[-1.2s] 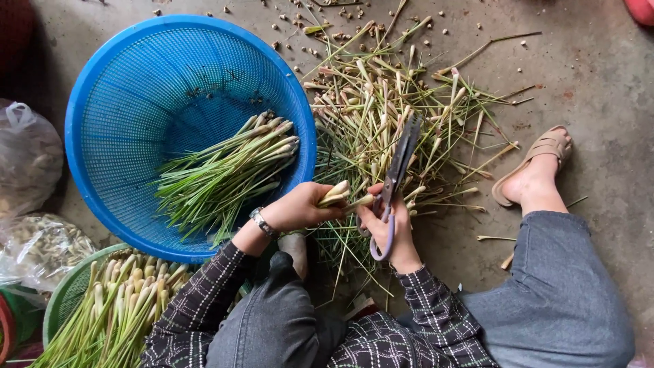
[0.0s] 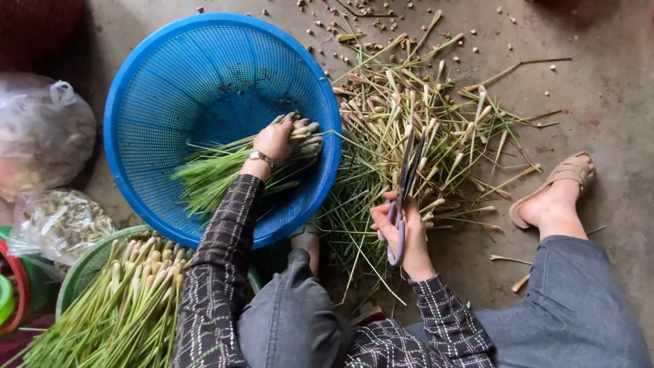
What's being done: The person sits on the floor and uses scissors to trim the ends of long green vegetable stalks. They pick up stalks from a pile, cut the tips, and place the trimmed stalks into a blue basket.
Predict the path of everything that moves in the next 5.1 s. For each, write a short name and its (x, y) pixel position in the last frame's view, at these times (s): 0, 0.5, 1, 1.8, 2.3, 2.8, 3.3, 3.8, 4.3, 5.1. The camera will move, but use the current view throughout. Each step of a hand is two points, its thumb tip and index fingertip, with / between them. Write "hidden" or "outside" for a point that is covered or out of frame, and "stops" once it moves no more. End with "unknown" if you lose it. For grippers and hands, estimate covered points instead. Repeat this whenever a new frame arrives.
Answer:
scissors with lavender handles: (402, 196) (385, 208) (377, 214) (381, 212) (384, 214) (398, 211) (406, 203) (409, 205) (382, 212) (399, 203)
handful of lemongrass stalks: (255, 155) (263, 126) (282, 179) (290, 192) (297, 200) (301, 210) (289, 189) (249, 143) (287, 190) (299, 213)
left hand: (295, 144)/(289, 133) (289, 129)/(289, 123) (322, 180)/(332, 169) (334, 194)/(342, 182) (349, 208)/(344, 196) (357, 223)/(348, 210) (329, 193)/(323, 190) (286, 128)/(289, 122) (341, 191)/(350, 171) (364, 221)/(354, 212)
right hand: (375, 212)/(387, 198) (370, 212)/(373, 201) (370, 218)/(362, 209) (378, 216)/(367, 213) (367, 221)/(374, 220) (376, 217)/(380, 218) (383, 211)/(381, 212) (391, 209)/(398, 203) (372, 213)/(370, 206) (375, 213)/(378, 218)

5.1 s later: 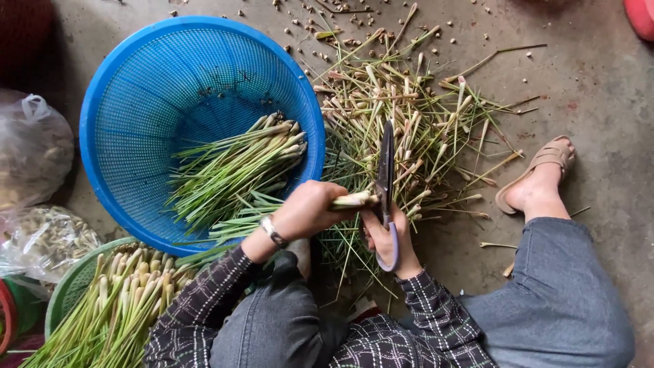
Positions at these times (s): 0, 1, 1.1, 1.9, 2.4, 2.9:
scissors with lavender handles: (386, 196) (388, 201) (382, 202) (363, 211) (384, 183) (520, 202)
handful of lemongrass stalks: (286, 215) (228, 153) (226, 153) (261, 188) (284, 196) outside
left hand: (353, 217)/(342, 209) (266, 135)/(268, 131) (264, 140)/(266, 131) (320, 189)/(317, 184) (342, 203)/(344, 190) (96, 147)/(68, 149)
right hand: (362, 208)/(366, 213) (371, 201)/(374, 198) (367, 205)/(369, 200) (354, 214)/(351, 204) (359, 192)/(359, 196) (503, 192)/(505, 198)

